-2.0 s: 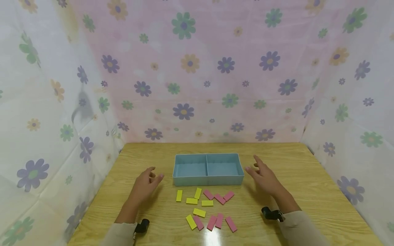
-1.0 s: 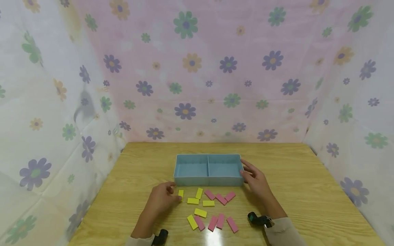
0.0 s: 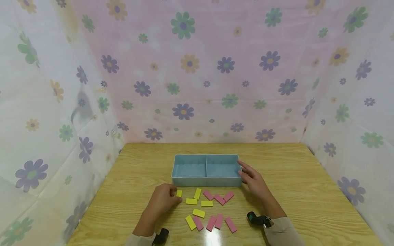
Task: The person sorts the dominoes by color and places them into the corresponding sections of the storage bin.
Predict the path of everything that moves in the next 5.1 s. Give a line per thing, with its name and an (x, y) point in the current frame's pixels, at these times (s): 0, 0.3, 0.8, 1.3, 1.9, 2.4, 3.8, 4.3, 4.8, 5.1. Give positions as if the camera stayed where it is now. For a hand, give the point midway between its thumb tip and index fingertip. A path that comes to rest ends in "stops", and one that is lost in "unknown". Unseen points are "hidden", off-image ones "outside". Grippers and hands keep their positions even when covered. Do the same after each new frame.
yellow domino: (179, 195) (180, 195) (180, 196) (181, 196) (187, 188) (190, 183) (214, 164) (224, 161) (231, 162) (233, 164)
left hand: (182, 200) (184, 198) (185, 198) (185, 196) (191, 187) (193, 182) (218, 163) (227, 159) (234, 160) (236, 162)

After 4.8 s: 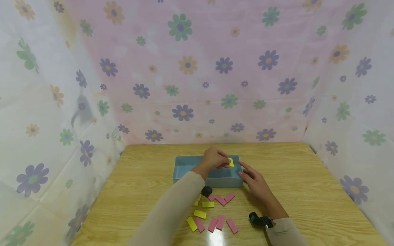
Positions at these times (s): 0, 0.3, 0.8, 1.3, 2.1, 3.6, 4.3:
yellow domino: (231, 163) (233, 164) (233, 166) (234, 168) (235, 172) stops
left hand: (234, 160) (236, 163) (237, 164) (237, 166) (235, 164) (238, 154) (222, 151)

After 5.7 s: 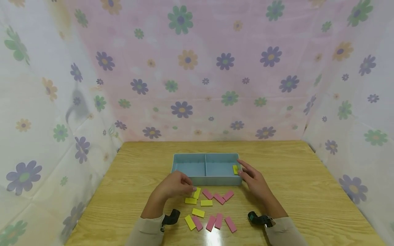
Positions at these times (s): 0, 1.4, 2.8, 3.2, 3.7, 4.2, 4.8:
yellow domino: (197, 193) (199, 193) (199, 194) (200, 193) (204, 191) (208, 183) (215, 172)
left hand: (198, 189) (203, 194) (203, 196) (204, 194) (208, 190) (212, 182) (218, 171)

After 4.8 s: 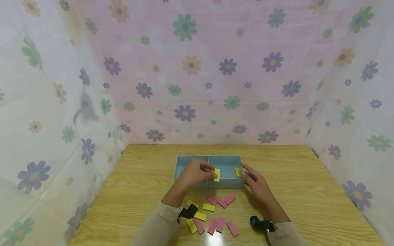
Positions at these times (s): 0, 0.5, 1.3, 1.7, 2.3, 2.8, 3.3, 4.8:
yellow domino: (217, 175) (219, 168) (226, 162) (228, 159) (234, 166) (235, 168) (233, 169) (235, 173)
left hand: (220, 174) (222, 167) (230, 161) (232, 158) (238, 166) stops

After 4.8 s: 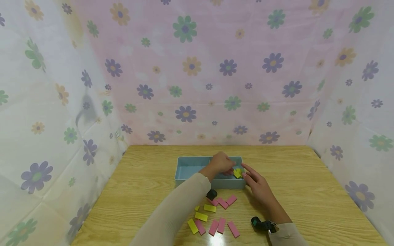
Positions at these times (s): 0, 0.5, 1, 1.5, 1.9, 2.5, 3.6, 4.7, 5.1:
left hand: (239, 166) (238, 160) (237, 159) (240, 161) (240, 162) (242, 159) (209, 167) (199, 192) (199, 198)

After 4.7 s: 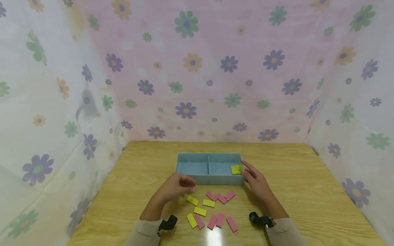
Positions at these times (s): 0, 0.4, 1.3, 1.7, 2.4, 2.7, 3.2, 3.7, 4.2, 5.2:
yellow domino: (193, 200) (193, 200) (193, 200) (193, 199) (194, 196) (194, 196) (195, 195) (195, 197) (196, 193) (199, 181)
left hand: (198, 188) (198, 194) (197, 200) (197, 199) (197, 198) (198, 197) (197, 197) (199, 195) (201, 190) (204, 179)

